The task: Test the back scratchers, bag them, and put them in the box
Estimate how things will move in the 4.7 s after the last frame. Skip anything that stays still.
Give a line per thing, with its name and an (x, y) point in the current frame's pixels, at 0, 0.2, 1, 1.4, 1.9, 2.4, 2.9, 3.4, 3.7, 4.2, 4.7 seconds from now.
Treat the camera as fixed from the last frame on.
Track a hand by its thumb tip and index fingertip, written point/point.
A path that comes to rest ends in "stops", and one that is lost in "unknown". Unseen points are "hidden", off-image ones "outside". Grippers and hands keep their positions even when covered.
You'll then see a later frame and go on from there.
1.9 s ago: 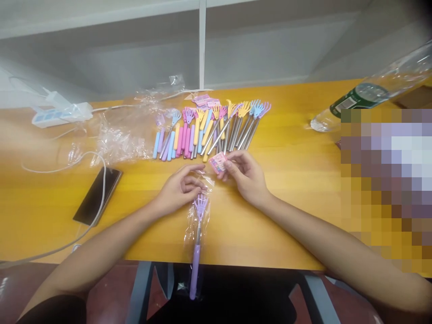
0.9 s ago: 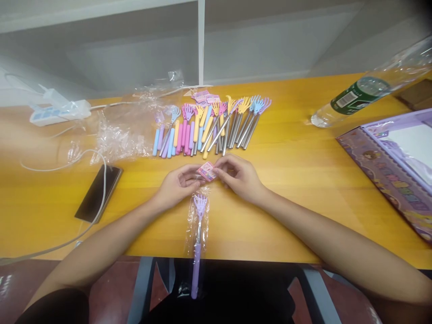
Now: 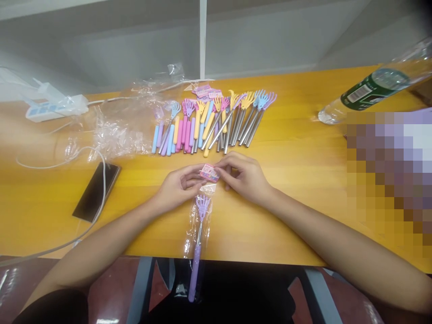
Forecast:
purple back scratcher in clear bag: (199, 240) (199, 240) (199, 235) stops
left hand: (206, 188)/(208, 166) (206, 187)/(208, 166) (203, 181)/(205, 162) (203, 180)/(205, 162) (203, 181)/(205, 160) (204, 181)/(206, 160) (203, 179)/(207, 162) (202, 177)/(203, 165) (202, 177)/(201, 174) (198, 174)/(200, 174) (204, 180)/(201, 169)
right hand: (218, 169)/(215, 171) (216, 171)/(213, 172) (218, 179)/(206, 171) (220, 180)/(204, 171) (219, 182)/(204, 171) (219, 181)/(207, 175) (213, 177)/(213, 162) (215, 174)/(214, 171) (217, 174)/(213, 176) (222, 175)/(213, 176) (213, 178)/(213, 174)

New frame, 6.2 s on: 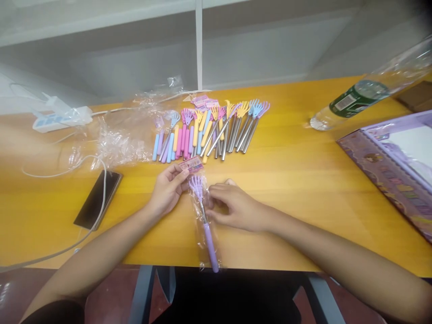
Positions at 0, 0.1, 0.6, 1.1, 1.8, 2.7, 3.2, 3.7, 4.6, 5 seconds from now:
purple back scratcher in clear bag: (203, 216) (203, 215) (270, 197) outside outside hidden hidden hidden hidden hidden
small pink label card: (191, 166) (191, 166) (256, 155) (416, 133) hidden hidden hidden hidden hidden hidden
purple-claw telescopic back scratcher: (254, 128) (254, 128) (254, 128) (254, 128) (254, 128) (254, 128) (252, 130) (283, 120) (264, 137) (270, 138)
left hand: (191, 170)/(188, 168) (190, 169)/(188, 167) (187, 177)/(212, 187) (190, 178)/(211, 196) (198, 186)/(210, 200) (191, 179)/(192, 180) (189, 178)/(192, 181) (191, 180)/(193, 184) (189, 177)/(194, 180) (189, 147)/(187, 140)
right hand: (204, 213)/(211, 208) (203, 212)/(209, 208) (279, 226)/(283, 226) outside (425, 157)/(421, 148) (255, 132)/(250, 135) (248, 134)/(255, 141) (275, 124)/(276, 133) (243, 135)/(239, 146) (254, 134)/(244, 145)

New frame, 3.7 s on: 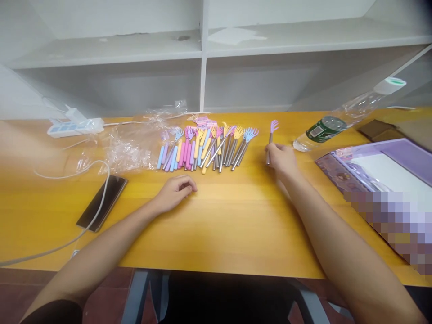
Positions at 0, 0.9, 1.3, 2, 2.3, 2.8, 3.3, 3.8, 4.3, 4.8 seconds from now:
purple-claw telescopic back scratcher: (271, 142) (255, 154) (261, 155) (262, 152) (262, 152) (262, 153) (265, 153) (259, 162) (257, 166) (253, 167)
left hand: (192, 188)/(194, 192) (191, 185)/(195, 189) (192, 159)/(190, 153) (189, 160)/(187, 151) (193, 154)/(193, 145) (190, 153)/(192, 145) (185, 172)/(186, 167) (201, 187)/(207, 186) (199, 183)/(203, 184) (199, 182)/(205, 181)
right hand: (265, 145)/(266, 152) (238, 152)/(235, 161) (247, 151)/(239, 160) (245, 150)/(238, 159) (246, 150)/(238, 159) (247, 150)/(239, 159) (251, 149)/(241, 160) (247, 160)/(241, 170) stops

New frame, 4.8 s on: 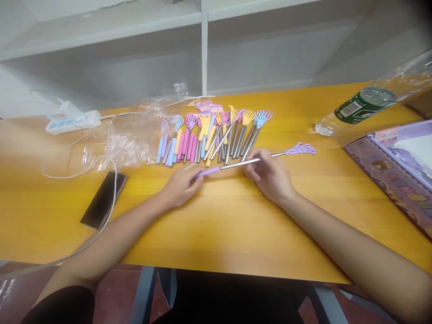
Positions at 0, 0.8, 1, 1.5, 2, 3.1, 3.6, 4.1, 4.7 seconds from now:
purple-claw telescopic back scratcher: (266, 158) (265, 157) (265, 157) (268, 159) (269, 161) (255, 155) (264, 155) (263, 156) (261, 159)
left hand: (202, 177)/(208, 174) (205, 178)/(213, 171) (205, 178)/(213, 171) (204, 179)/(215, 171) (205, 180)/(215, 172) (206, 176)/(208, 175) (205, 178)/(204, 181) (205, 179)/(204, 183) (204, 179)/(202, 184)
right hand: (261, 150)/(250, 159) (253, 155)/(255, 163) (253, 156)/(255, 163) (251, 159)/(254, 165) (251, 161)/(253, 167) (266, 144)/(258, 152) (273, 144)/(271, 151) (271, 146)/(271, 153) (267, 150)/(268, 156)

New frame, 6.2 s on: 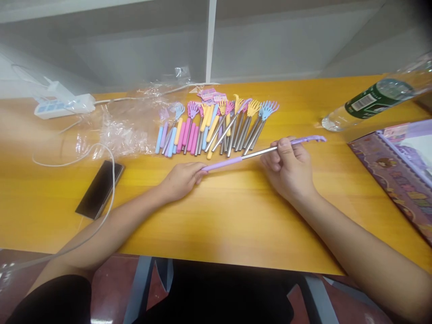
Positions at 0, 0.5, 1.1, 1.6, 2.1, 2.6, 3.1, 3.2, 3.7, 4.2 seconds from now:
purple-claw telescopic back scratcher: (265, 151) (266, 152) (264, 154) (264, 155) (263, 155) (243, 165) (230, 169) (227, 171) (230, 166) (232, 168)
purple handle grip: (222, 164) (222, 165) (222, 166) (222, 166) (222, 166) (210, 178) (204, 177) (204, 176) (206, 173) (208, 174)
left hand: (205, 171)/(204, 178) (205, 172)/(204, 179) (205, 172)/(203, 179) (205, 172)/(204, 179) (206, 173)/(205, 178) (212, 183)/(208, 183) (212, 179)/(213, 175) (213, 180)/(211, 176) (209, 176)/(205, 175) (211, 178)/(206, 177)
right hand: (280, 139)/(277, 148) (278, 142)/(277, 151) (274, 144)/(274, 153) (274, 145)/(272, 154) (272, 145)/(271, 154) (250, 157)/(247, 164) (242, 163)/(234, 167) (240, 166)/(231, 169) (249, 158)/(241, 163) (244, 163)/(236, 167)

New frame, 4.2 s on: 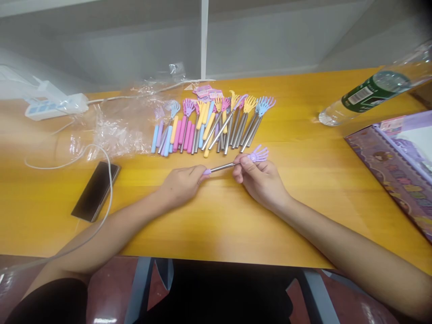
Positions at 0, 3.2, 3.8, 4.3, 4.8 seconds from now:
purple-claw telescopic back scratcher: (228, 166) (288, 136) (239, 162) (239, 165) (236, 170)
left hand: (207, 176)/(203, 176) (162, 161)/(165, 155) (194, 177)/(197, 174) (195, 181)/(198, 177) (198, 186)/(203, 184)
right hand: (239, 160)/(232, 165) outside/(416, 95) (321, 124)/(274, 143) (318, 129)/(273, 144) (311, 135)/(266, 151)

